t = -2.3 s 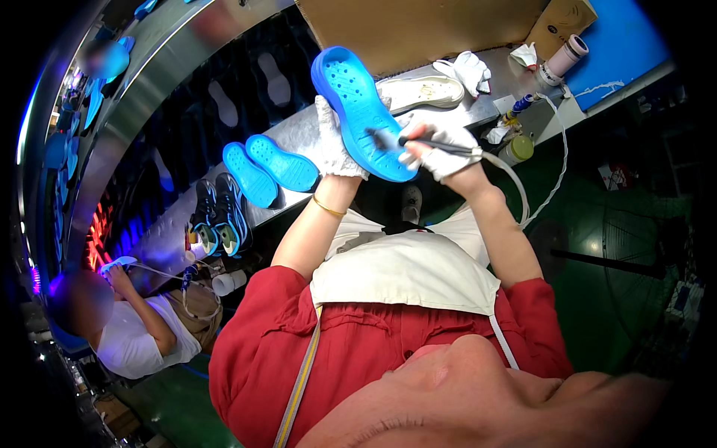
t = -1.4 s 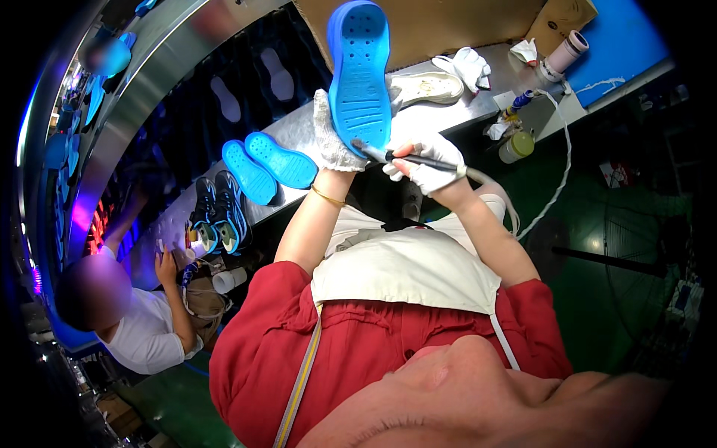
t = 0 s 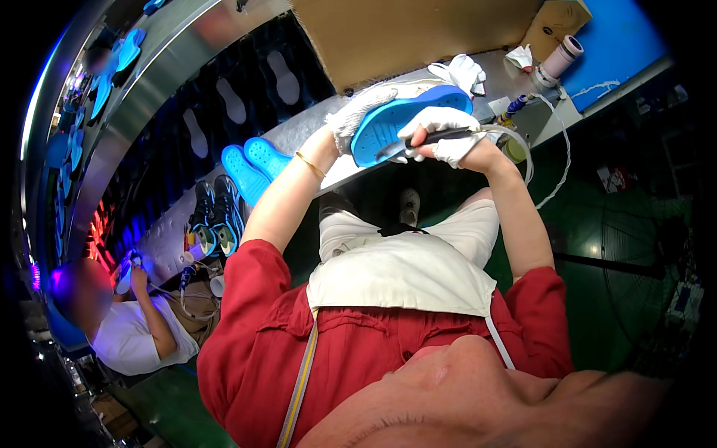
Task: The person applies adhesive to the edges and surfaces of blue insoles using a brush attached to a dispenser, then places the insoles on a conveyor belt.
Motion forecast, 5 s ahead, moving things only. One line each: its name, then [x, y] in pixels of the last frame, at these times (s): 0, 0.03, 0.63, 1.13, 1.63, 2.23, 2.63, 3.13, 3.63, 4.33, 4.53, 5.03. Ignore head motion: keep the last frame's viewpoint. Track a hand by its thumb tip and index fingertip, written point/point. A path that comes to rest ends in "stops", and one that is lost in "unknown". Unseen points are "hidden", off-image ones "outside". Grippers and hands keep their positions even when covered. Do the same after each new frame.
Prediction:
adhesive brush with hose: [426, 139] [424, 138] [470, 93] [428, 144] [439, 114] [443, 97] [475, 96] [518, 79] [455, 107] [428, 66] [496, 87] [468, 123]
blue shoe sole: [408, 119] [409, 119] [403, 127] [384, 111] [376, 119] [369, 128] [369, 122] [380, 91] [357, 103] [369, 140] [364, 71] outside
left hand: [393, 92]/[411, 100] [394, 92]/[412, 100] [369, 106]/[412, 116] [352, 97]/[385, 97] [338, 110]/[377, 107] [326, 125]/[382, 116] [322, 114]/[379, 108] [326, 90]/[384, 79] [315, 121]/[348, 84] [332, 130]/[381, 130] [310, 46]/[379, 53] outside
right hand: [421, 156]/[420, 148] [421, 154]/[419, 146] [452, 99]/[450, 94] [427, 150]/[422, 147] [438, 120]/[434, 121] [431, 91]/[434, 92] [466, 95]/[474, 89] [516, 83]/[524, 77] [451, 104]/[454, 101] [453, 67]/[454, 55] [514, 105]/[505, 89] [481, 132]/[485, 123]

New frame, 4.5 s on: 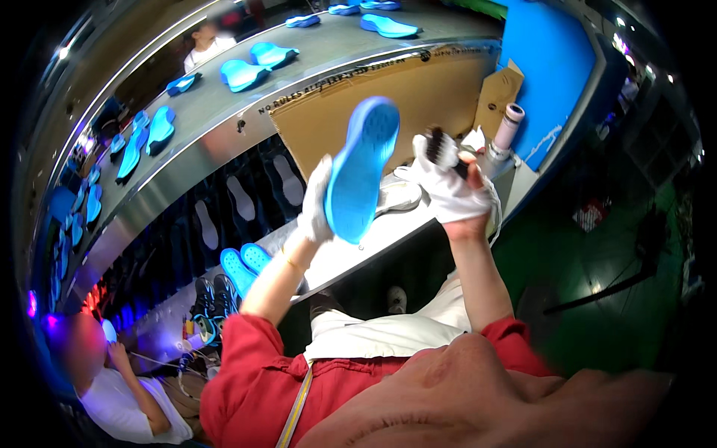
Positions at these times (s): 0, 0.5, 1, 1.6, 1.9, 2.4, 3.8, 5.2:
adhesive brush with hose: [455, 161] [445, 197] [425, 211] [432, 219] [420, 245] [387, 253] [394, 270] [402, 245]
blue shoe sole: [362, 170] [326, 35] [318, 46] [318, 46] hidden hidden hidden hidden
blue shoe sole: hidden hidden hidden [315, 249] [366, 289] [383, 274] [346, 225] [380, 221]
left hand: [323, 154]/[371, 156] [333, 40]/[321, 23] [237, 97]/[228, 91] [256, 168]/[301, 163] [324, 243]/[377, 241] [333, 247]/[367, 230] [323, 227]/[364, 204] [378, 191]/[390, 204]
right hand: [470, 170]/[462, 160] [456, 201]/[457, 192] [428, 211]/[429, 202] [427, 223]/[431, 214] [413, 247]/[418, 242] [379, 252]/[383, 243] [391, 270]/[392, 264] [398, 258]/[399, 252]

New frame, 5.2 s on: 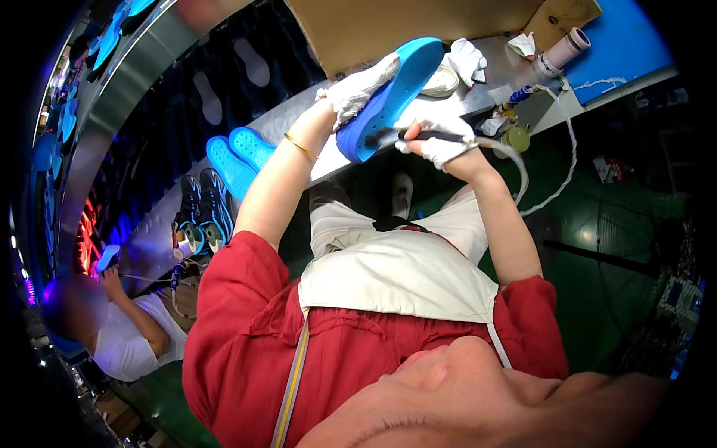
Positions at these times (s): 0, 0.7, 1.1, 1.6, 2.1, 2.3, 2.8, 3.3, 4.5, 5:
adhesive brush with hose: [417, 136] [444, 115] [411, 128] [413, 155] [414, 155] [443, 130] [403, 164] [422, 146] [416, 140] [449, 130]
blue shoe sole: [389, 99] [340, 101] [391, 145] [374, 125] [363, 111] [383, 94] [372, 70] [375, 71] [419, 88] [418, 104]
left hand: [396, 61]/[403, 80] [307, 70]/[359, 78] [357, 114]/[397, 112] [334, 99]/[381, 91] [311, 89]/[369, 74] [328, 97]/[385, 81] [321, 90]/[379, 66] [321, 74]/[383, 60] [387, 58]/[405, 73] [398, 68]/[419, 84]
right hand: [408, 151]/[411, 143] [432, 121]/[437, 111] [409, 127]/[417, 118] [400, 161]/[400, 144] [405, 159]/[406, 151] [427, 137]/[430, 129] [398, 163]/[401, 155] [408, 154]/[411, 148] [412, 148]/[412, 143] [442, 140]/[442, 136]

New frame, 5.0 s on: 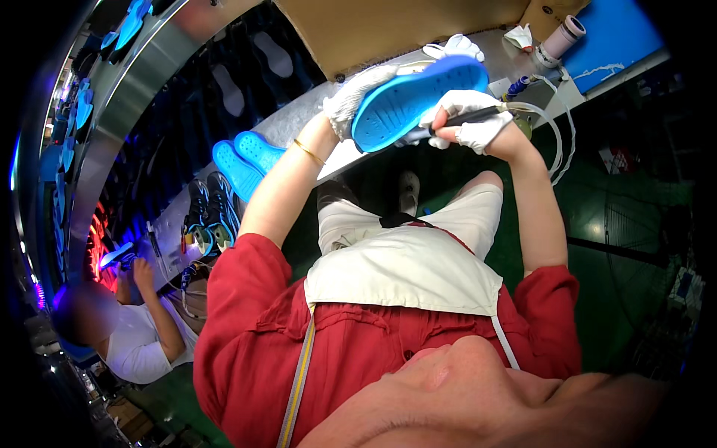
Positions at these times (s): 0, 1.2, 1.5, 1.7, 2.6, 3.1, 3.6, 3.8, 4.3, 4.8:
adhesive brush with hose: [446, 123] [451, 80] [431, 110] [473, 143] [447, 113] [456, 109] [460, 138] [419, 139] [416, 149] [413, 192]
blue shoe sole: [417, 100] [398, 111] [382, 99] [374, 62] outside hidden hidden hidden hidden hidden
blue shoe sole: hidden hidden hidden hidden hidden [149, 26] [367, 183] [375, 177] [388, 168] [377, 179]
left hand: [393, 65]/[417, 80] [362, 101]/[410, 103] [351, 86]/[386, 83] [328, 46]/[377, 43] outside [112, 51]/[150, 40] [318, 140]/[381, 137] [315, 135]/[377, 124] [334, 134]/[377, 119] [325, 136]/[394, 131]
right hand: [439, 134]/[439, 129] [441, 86]/[442, 78] [430, 120]/[424, 118] [457, 131]/[456, 133] [438, 123]/[441, 113] [451, 112]/[452, 103] [442, 138]/[449, 128] [407, 140]/[415, 132] [398, 154]/[404, 139] [400, 195]/[405, 183]

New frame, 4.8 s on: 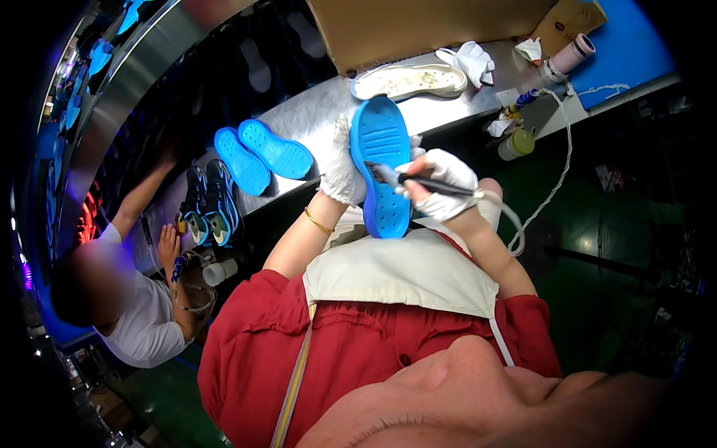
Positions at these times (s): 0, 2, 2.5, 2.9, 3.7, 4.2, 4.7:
adhesive brush with hose: [419, 181] [430, 158] [443, 129] [453, 124] [415, 157] [415, 169] [440, 143]
blue shoe sole: [382, 167] [397, 105] [396, 111] [347, 100] [391, 139] [370, 121] [391, 101]
left hand: [334, 119]/[401, 122] [405, 68]/[411, 86] [397, 74]/[405, 82] [306, 60]/[364, 67] [352, 107]/[395, 98] [325, 96]/[376, 85] [337, 96]/[398, 84]
right hand: [405, 183]/[412, 172] [418, 169]/[420, 165] [432, 139]/[434, 137] [441, 132]/[449, 124] [405, 159]/[409, 146] [407, 172]/[408, 161] [430, 149]/[435, 141]

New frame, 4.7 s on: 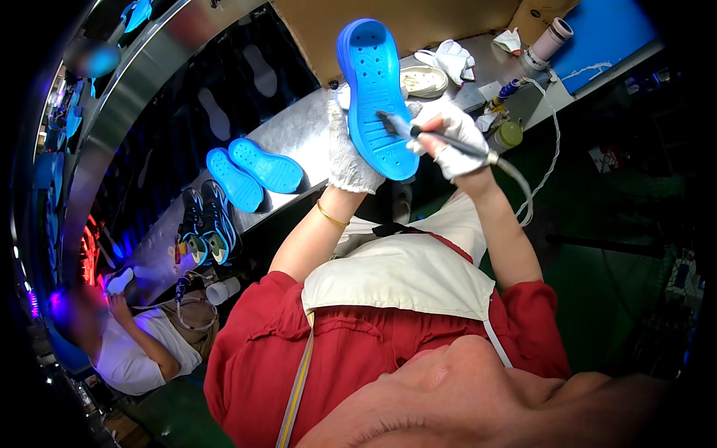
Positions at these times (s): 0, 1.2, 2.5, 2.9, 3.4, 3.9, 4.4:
adhesive brush with hose: [428, 134] [415, 180] [436, 143] [413, 167] [408, 156] [435, 101] [444, 99]
blue shoe sole: [376, 101] [370, 73] [404, 129] [383, 88] [385, 103] [389, 123] [377, 115]
left hand: [324, 101]/[382, 84] [319, 70]/[381, 64] [398, 96]/[410, 89] [347, 75]/[397, 79] [360, 89]/[399, 88] [353, 109]/[404, 115] [343, 109]/[383, 105]
right hand: [419, 142]/[423, 132] [408, 187]/[410, 180] [428, 161]/[429, 151] [399, 172]/[400, 162] [399, 165]/[399, 154] [424, 106]/[433, 97] [440, 100]/[443, 98]

